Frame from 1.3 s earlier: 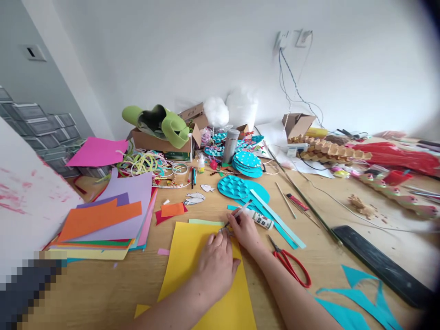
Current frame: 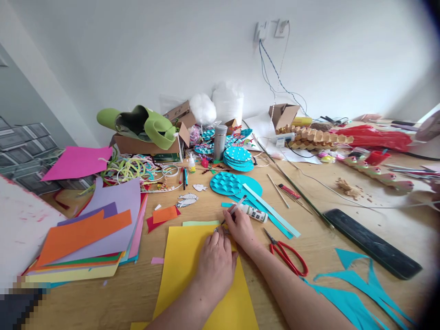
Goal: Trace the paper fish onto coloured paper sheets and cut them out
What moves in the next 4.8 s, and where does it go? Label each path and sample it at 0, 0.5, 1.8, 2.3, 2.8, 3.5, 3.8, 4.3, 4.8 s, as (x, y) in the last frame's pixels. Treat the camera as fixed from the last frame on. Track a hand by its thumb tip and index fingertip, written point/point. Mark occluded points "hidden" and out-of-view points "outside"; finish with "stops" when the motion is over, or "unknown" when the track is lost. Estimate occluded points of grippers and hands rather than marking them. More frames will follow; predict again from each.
right hand: (226, 210)/(227, 216) (227, 209)/(227, 217) (230, 211)/(231, 217) (229, 210)/(230, 218) (231, 211)/(231, 218) (229, 212)/(230, 219) (230, 212)/(231, 220) (228, 213)/(231, 220) (231, 216)/(234, 223)

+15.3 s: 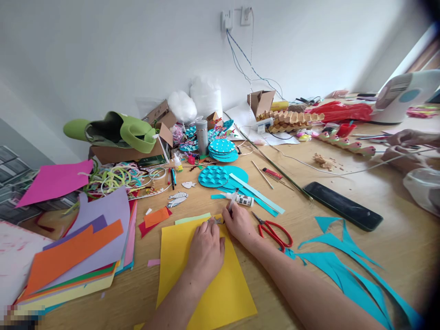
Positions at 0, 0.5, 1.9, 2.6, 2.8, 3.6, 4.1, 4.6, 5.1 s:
white pen with black tip: (231, 204) (228, 207) (228, 207) (230, 206) (230, 205) (232, 204) (228, 211) (225, 216) (224, 217)
left hand: (219, 237)/(219, 225) (211, 241)/(216, 248) (214, 241)/(219, 241) (214, 241)/(222, 223) (214, 241)/(222, 224) (211, 241)/(217, 223) (201, 235)/(212, 216) stops
right hand: (226, 209)/(227, 214) (218, 212)/(223, 218) (222, 211)/(225, 217) (224, 210)/(227, 216) (225, 210)/(227, 216) (226, 209)/(229, 216) (216, 211)/(224, 217) (215, 216)/(221, 224) (211, 220)/(214, 226)

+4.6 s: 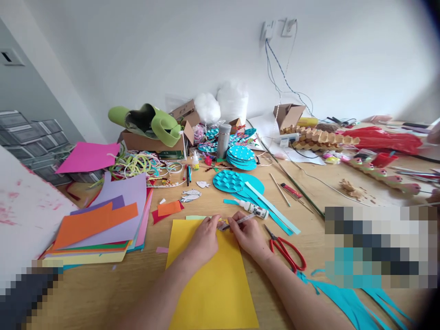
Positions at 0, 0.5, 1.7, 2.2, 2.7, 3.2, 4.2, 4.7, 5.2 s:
white pen with black tip: (239, 222) (237, 222) (237, 223) (239, 222) (239, 222) (241, 222) (241, 219) (243, 218) (247, 218)
left hand: (209, 235)/(222, 218) (209, 234)/(221, 217) (212, 235)/(223, 219) (212, 236)/(223, 220) (213, 237)/(224, 220) (213, 237)/(224, 220) (212, 238)/(225, 222) (212, 238)/(226, 222) (217, 239)/(227, 225)
right hand: (228, 219)/(232, 229) (224, 222)/(225, 229) (227, 221)/(231, 232) (230, 219)/(236, 230) (230, 219)/(234, 230) (231, 219)/(235, 230) (233, 218)/(238, 227) (234, 217)/(238, 227) (238, 213)/(240, 223)

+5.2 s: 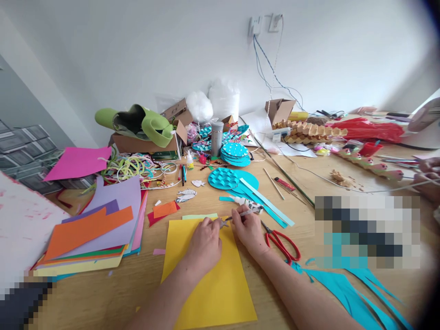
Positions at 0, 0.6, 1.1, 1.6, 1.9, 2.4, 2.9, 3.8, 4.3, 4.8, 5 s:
white pen with black tip: (242, 214) (223, 198) (220, 202) (219, 204) (217, 205) (217, 207) (217, 207) (220, 205) (248, 191) (255, 248) (256, 249)
left hand: (214, 237)/(223, 222) (228, 244)/(227, 225) (235, 251)/(224, 226) (234, 252)/(223, 230) (234, 252)/(224, 234) (234, 252)/(223, 237) (234, 252)/(223, 238) (234, 251)/(223, 233) (231, 247)/(223, 226) (224, 241)/(224, 223) (222, 239)/(224, 221)
right hand: (233, 209)/(235, 219) (212, 197)/(219, 206) (213, 202)/(219, 211) (212, 204)/(218, 214) (210, 205)/(218, 215) (209, 207)/(217, 216) (209, 208)/(216, 218) (213, 203)/(220, 215) (232, 186)/(232, 190) (263, 251)/(246, 245) (264, 253)/(246, 245)

